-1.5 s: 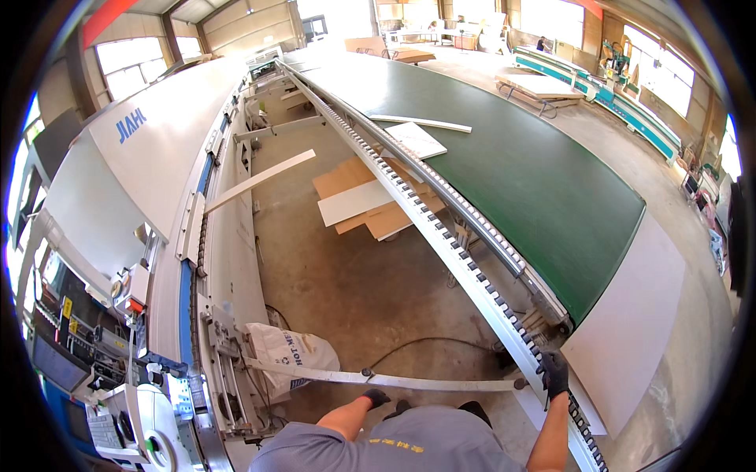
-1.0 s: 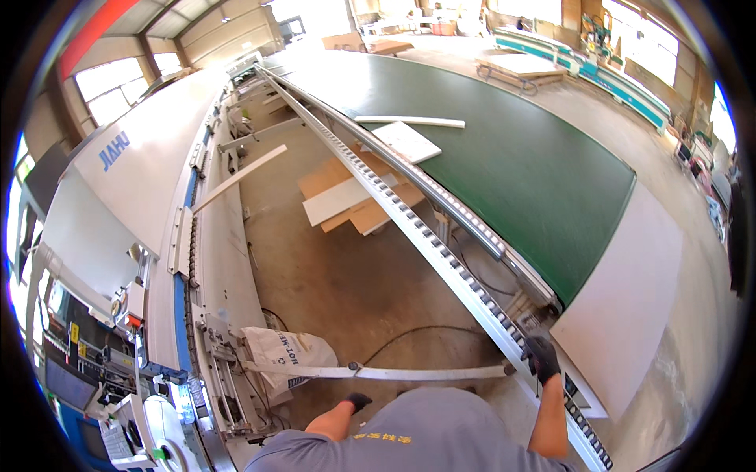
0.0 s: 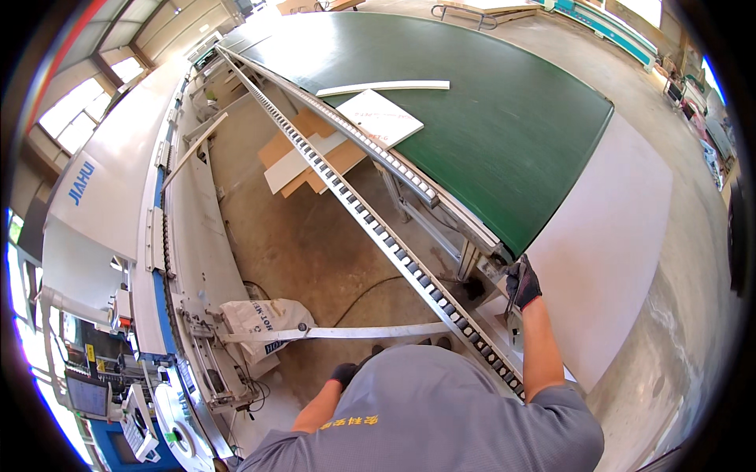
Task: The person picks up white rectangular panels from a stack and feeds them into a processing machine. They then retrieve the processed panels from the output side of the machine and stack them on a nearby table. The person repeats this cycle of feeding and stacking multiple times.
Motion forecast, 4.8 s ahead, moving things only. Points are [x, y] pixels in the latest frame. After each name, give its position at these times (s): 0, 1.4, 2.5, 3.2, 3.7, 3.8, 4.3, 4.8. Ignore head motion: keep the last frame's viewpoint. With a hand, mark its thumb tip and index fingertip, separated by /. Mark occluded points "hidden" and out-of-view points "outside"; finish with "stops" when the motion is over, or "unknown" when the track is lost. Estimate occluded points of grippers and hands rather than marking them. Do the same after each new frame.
white PET-G rectangular panel: [379, 118] [379, 118] [530, 217] outside outside outside outside hidden
long narrow white strip: [384, 85] [384, 85] [516, 169] [556, 120] [574, 212] [560, 234] outside [293, 377]
small flat metal scraper tool: [513, 295] [521, 294] [531, 308] outside outside outside outside [332, 416]
left hand: [359, 370]/[360, 371] [351, 284]/[348, 279] [448, 164]/[446, 147] [453, 221]/[434, 209] [463, 305]/[453, 288] [450, 317]/[439, 302] [314, 407]/[310, 383] [213, 375]/[208, 363]
right hand: [525, 254]/[515, 267] [532, 255]/[525, 261] [547, 271]/[542, 267] outside outside outside [384, 448]/[384, 436] [342, 405]/[335, 384]

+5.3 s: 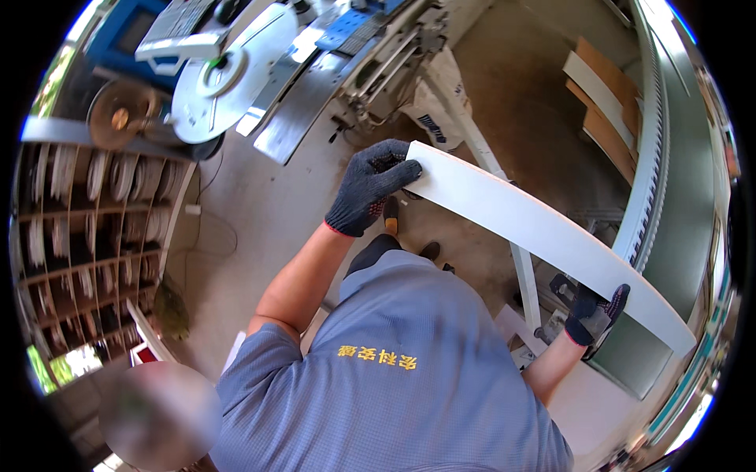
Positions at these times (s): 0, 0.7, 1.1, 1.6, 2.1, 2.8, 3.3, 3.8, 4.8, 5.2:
long narrow white strip: [561, 240] [287, 192] [251, 172] [265, 125] [287, 91] [289, 53] [307, 28] [336, 9] hidden hidden
small flat metal scraper tool: [563, 290] [424, 193] [306, 159] hidden hidden hidden hidden hidden hidden hidden
left hand: [414, 169]/[420, 159] [193, 269]/[201, 261] [207, 284]/[219, 277] [215, 247]/[228, 239] [254, 207]/[244, 203] [291, 133]/[266, 104] [323, 82]/[305, 56] [345, 42]/[334, 22] [268, 109]/[285, 116] [287, 112]/[290, 104]
right hand: [604, 290]/[613, 279] [447, 127]/[442, 135] [299, 141]/[326, 122] [297, 107]/[332, 86] [340, 72]/[347, 63] [381, 170]/[380, 170] [456, 245]/[458, 248] [456, 250]/[458, 248] [429, 240]/[433, 243] [426, 248]/[429, 255]

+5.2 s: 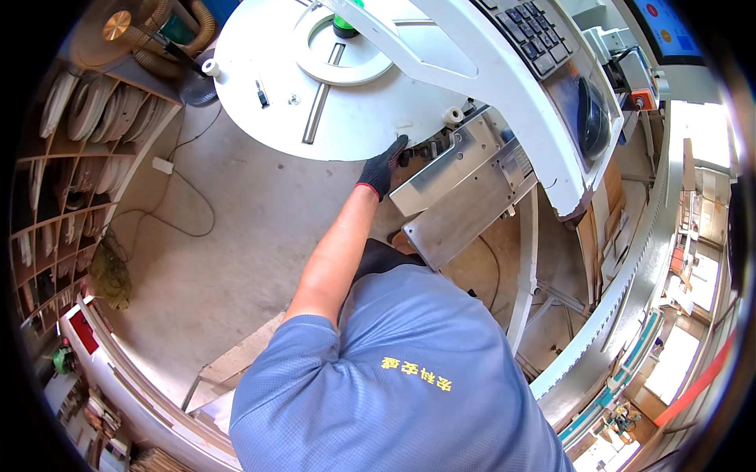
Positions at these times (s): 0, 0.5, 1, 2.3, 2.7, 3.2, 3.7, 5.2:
long narrow white strip: hidden hidden hidden [583, 393] [583, 393] [547, 415] [543, 429] [497, 355]
small flat metal scraper tool: hidden hidden hidden [425, 371] [420, 387] hidden hidden [487, 343]
left hand: [402, 154]/[404, 140] [420, 143]/[420, 148] [416, 160]/[422, 158] [383, 268]/[383, 261] [544, 360]/[549, 353] [543, 380]/[557, 377] [535, 399]/[544, 395] [313, 287]/[315, 281]
right hand: [467, 320]/[464, 323] [466, 323]/[463, 326] [468, 328]/[465, 330] [460, 355]/[440, 353] [444, 389]/[437, 375] [419, 405]/[419, 401] [450, 413]/[451, 408] [522, 334]/[516, 335]

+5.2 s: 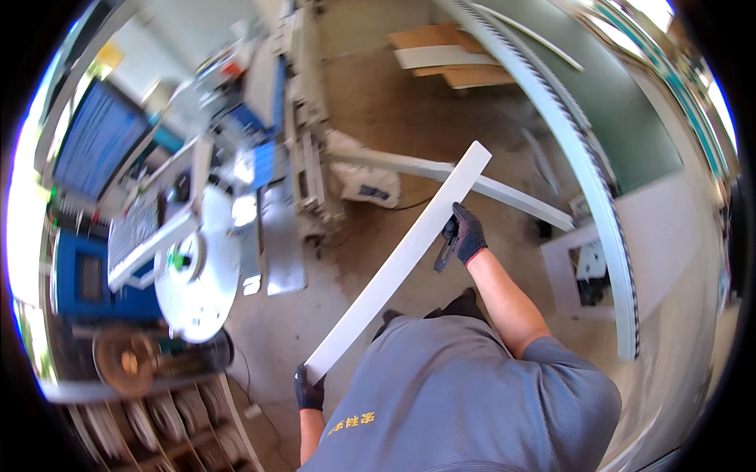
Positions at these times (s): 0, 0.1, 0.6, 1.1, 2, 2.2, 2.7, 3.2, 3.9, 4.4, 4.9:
long narrow white strip: [399, 262] [359, 277] [275, 299] [262, 255] [245, 216] [245, 203] [246, 188] hidden hidden hidden hidden
long narrow white strip: [534, 35] [534, 35] [534, 35] [534, 35] [534, 35] [534, 35] [534, 35] [534, 35] [534, 35] [655, 215] [670, 209]
small flat metal scraper tool: [445, 253] [412, 260] [309, 283] hidden hidden hidden hidden hidden [612, 239] [614, 221] [623, 227]
left hand: [304, 369]/[308, 365] [298, 391]/[302, 388] [312, 420]/[319, 417] [295, 381]/[303, 379] [290, 286]/[256, 276] [288, 265]/[256, 251] [281, 217]/[253, 205] [276, 178]/[254, 171] [293, 258]/[269, 253] [418, 341]/[408, 335] [461, 269]/[455, 266]
right hand: [455, 205]/[453, 214] [406, 215]/[407, 222] [296, 272]/[299, 247] [284, 239]/[285, 210] [338, 226]/[334, 208] [413, 243]/[415, 231] [480, 294]/[479, 289] [484, 308]/[488, 312] [633, 209]/[623, 205] [620, 209]/[615, 208] [640, 212]/[634, 217]

